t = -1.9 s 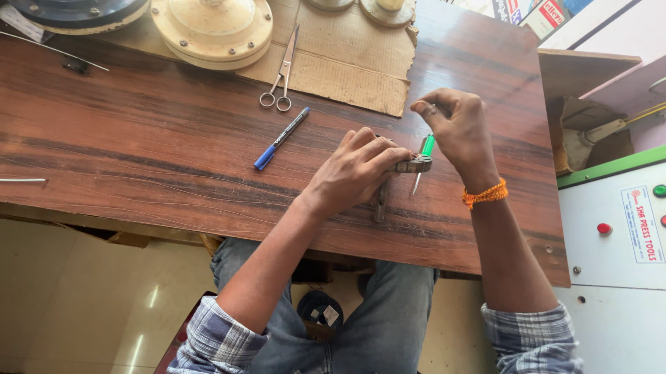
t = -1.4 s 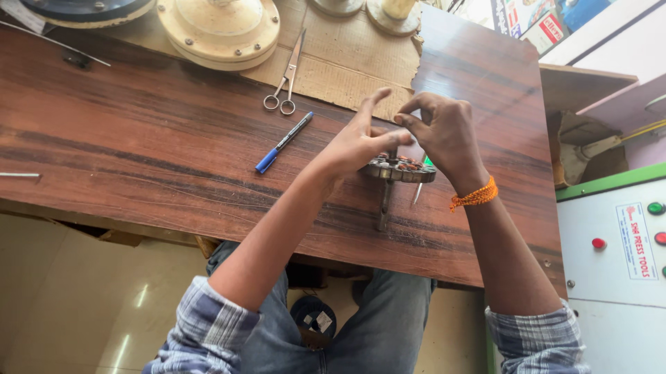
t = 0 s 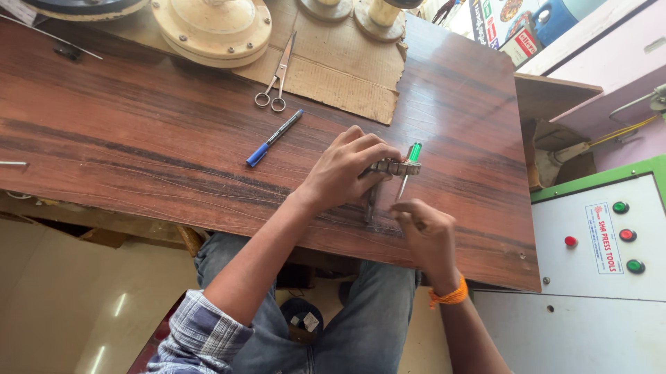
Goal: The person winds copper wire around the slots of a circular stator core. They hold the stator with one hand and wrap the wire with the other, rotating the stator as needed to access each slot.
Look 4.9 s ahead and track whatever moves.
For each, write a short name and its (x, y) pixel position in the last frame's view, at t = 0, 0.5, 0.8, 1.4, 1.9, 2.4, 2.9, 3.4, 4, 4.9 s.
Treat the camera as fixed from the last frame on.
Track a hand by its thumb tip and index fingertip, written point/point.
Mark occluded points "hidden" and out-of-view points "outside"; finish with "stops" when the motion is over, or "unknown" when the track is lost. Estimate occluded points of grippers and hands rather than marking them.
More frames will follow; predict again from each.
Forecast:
left hand: (390, 179)/(402, 154) (383, 176)/(397, 153) (389, 177)/(399, 153) (400, 144)/(395, 98) (392, 150)/(400, 140) (396, 176)/(405, 148) (394, 173)/(400, 151) (392, 139)/(384, 115) (395, 150)/(402, 137) (390, 172)/(399, 154)
right hand: (398, 211)/(395, 206) (429, 165)/(436, 165) (419, 133)/(425, 133) (403, 129)/(408, 125) (393, 178)/(398, 175) (421, 197)/(420, 193) (434, 161)/(436, 159) (402, 129)/(406, 126) (404, 166)/(406, 161) (423, 196)/(426, 193)

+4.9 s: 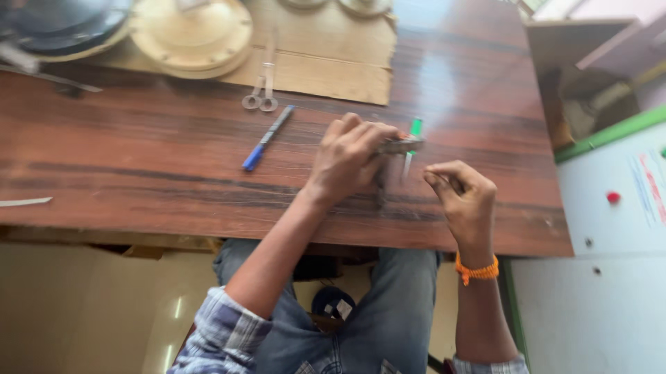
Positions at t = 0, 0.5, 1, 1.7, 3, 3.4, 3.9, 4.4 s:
circular metal stator core with shaft and copper windings: (392, 146) (389, 149) (386, 147) (379, 146) (388, 148) (393, 151) (387, 149) (386, 147)
left hand: (390, 155)/(395, 135) (389, 159)/(394, 133) (379, 115)/(364, 84) (387, 133)/(393, 122) (390, 158)/(401, 136) (396, 145)/(388, 97) (396, 141)/(411, 98) (396, 138)/(408, 109)
right hand: (429, 174)/(431, 171) (411, 126)/(411, 126) (391, 112)/(396, 108) (389, 154)/(393, 147) (421, 134)/(429, 138) (405, 115)/(410, 115) (404, 132)/(408, 128) (405, 145)/(405, 140)

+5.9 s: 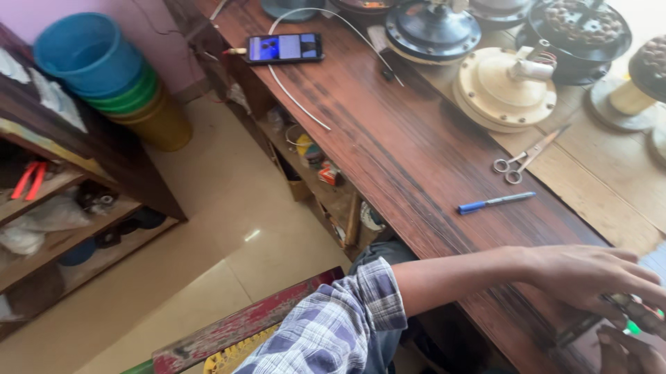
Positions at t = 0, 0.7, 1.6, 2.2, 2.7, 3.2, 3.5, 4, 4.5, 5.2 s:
circular metal stator core with shaft and copper windings: (631, 310) (630, 321) (625, 325) (622, 320) (620, 316) (631, 326) (637, 316) (623, 315) (614, 309) (622, 316)
left hand: (636, 339)/outside (609, 320)/(646, 305) (611, 330)/(654, 320) (637, 310)/outside (646, 307)/outside (650, 318)/(664, 306) (630, 341)/outside (612, 323)/(651, 315) (605, 318)/(640, 305) (605, 317)/(642, 305)
right hand: (608, 318)/(615, 324) (627, 361)/(629, 358) outside outside outside (639, 355)/(647, 357) (589, 361)/(590, 352) outside (663, 331)/(665, 327) outside

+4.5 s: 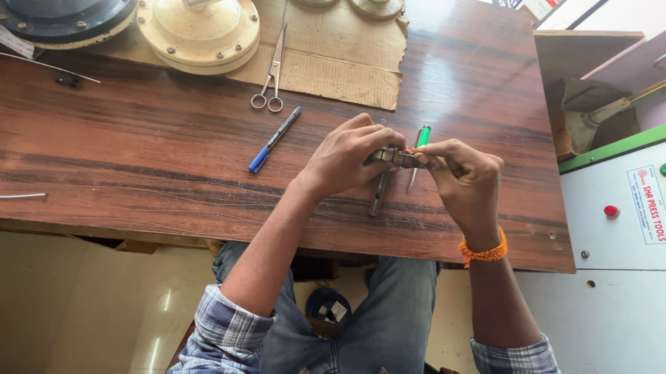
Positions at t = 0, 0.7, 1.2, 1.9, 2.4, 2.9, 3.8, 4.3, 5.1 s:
circular metal stator core with shaft and copper windings: (393, 158) (400, 159) (397, 157) (383, 152) (386, 151) (401, 155) (407, 162) (402, 163) (404, 158)
left hand: (394, 168)/(402, 143) (393, 167)/(403, 143) (404, 135)/(399, 86) (391, 142)/(401, 126) (390, 142)/(401, 125) (403, 173)/(413, 138) (401, 171)/(410, 149) (403, 136)/(394, 86) (404, 145)/(409, 134)
right hand: (422, 151)/(420, 147) (433, 128)/(434, 130) (411, 111)/(407, 107) (397, 159)/(397, 153) (394, 168)/(395, 160) (405, 197)/(402, 192) (435, 139)/(440, 138) (413, 122)/(416, 119) (413, 182)/(415, 181)

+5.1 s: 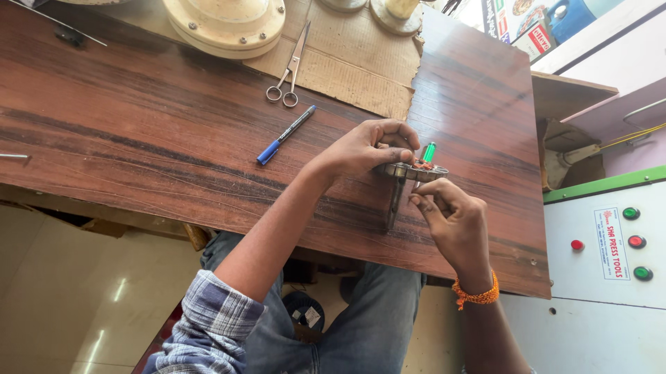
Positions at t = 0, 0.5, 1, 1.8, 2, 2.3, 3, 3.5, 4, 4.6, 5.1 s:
left hand: (411, 159)/(416, 149) (414, 166)/(416, 156) (417, 164)/(415, 156) (415, 154)/(412, 160) (415, 154)/(412, 160) (415, 188)/(408, 162) (404, 183)/(414, 159) (409, 187)/(413, 166) (423, 154)/(418, 110) (405, 158)/(410, 144) (406, 162)/(409, 152)
right hand: (415, 195)/(418, 195) (412, 202)/(416, 204) (408, 209)/(406, 206) (417, 195)/(417, 191) (426, 195)/(424, 191) (399, 214)/(396, 206) (449, 182)/(450, 182) (438, 140)/(439, 137) (424, 136)/(429, 133) (407, 189)/(411, 189) (412, 198)/(409, 196)

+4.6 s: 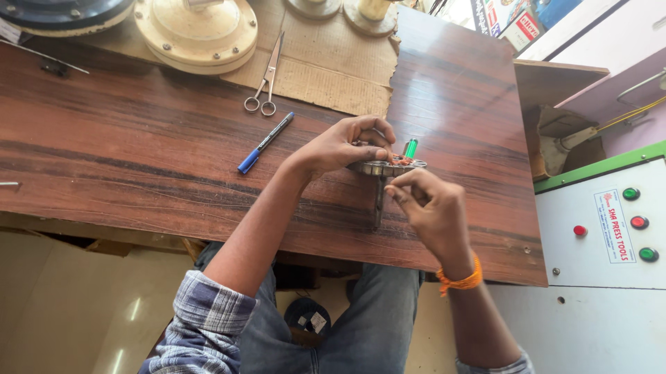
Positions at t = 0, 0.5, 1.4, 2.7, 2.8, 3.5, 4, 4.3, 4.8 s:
circular metal stator core with shaft and copper windings: (386, 167) (388, 168) (382, 168) (376, 167) (376, 167) (360, 171) (349, 170) (354, 169) (374, 175)
left hand: (386, 157)/(392, 143) (385, 160)/(390, 151) (378, 191)/(391, 158) (373, 180)/(384, 153) (373, 181)/(382, 153) (361, 156)/(370, 104) (347, 157)/(363, 113) (350, 157)/(373, 142) (366, 192)/(387, 160)
right hand: (391, 187)/(395, 187) (398, 196)/(395, 194) (369, 218)/(366, 209) (403, 151)/(398, 145) (402, 140)/(399, 136) (379, 137)/(376, 136) (371, 175)/(360, 167) (377, 186)/(366, 178) (392, 209)/(371, 211)

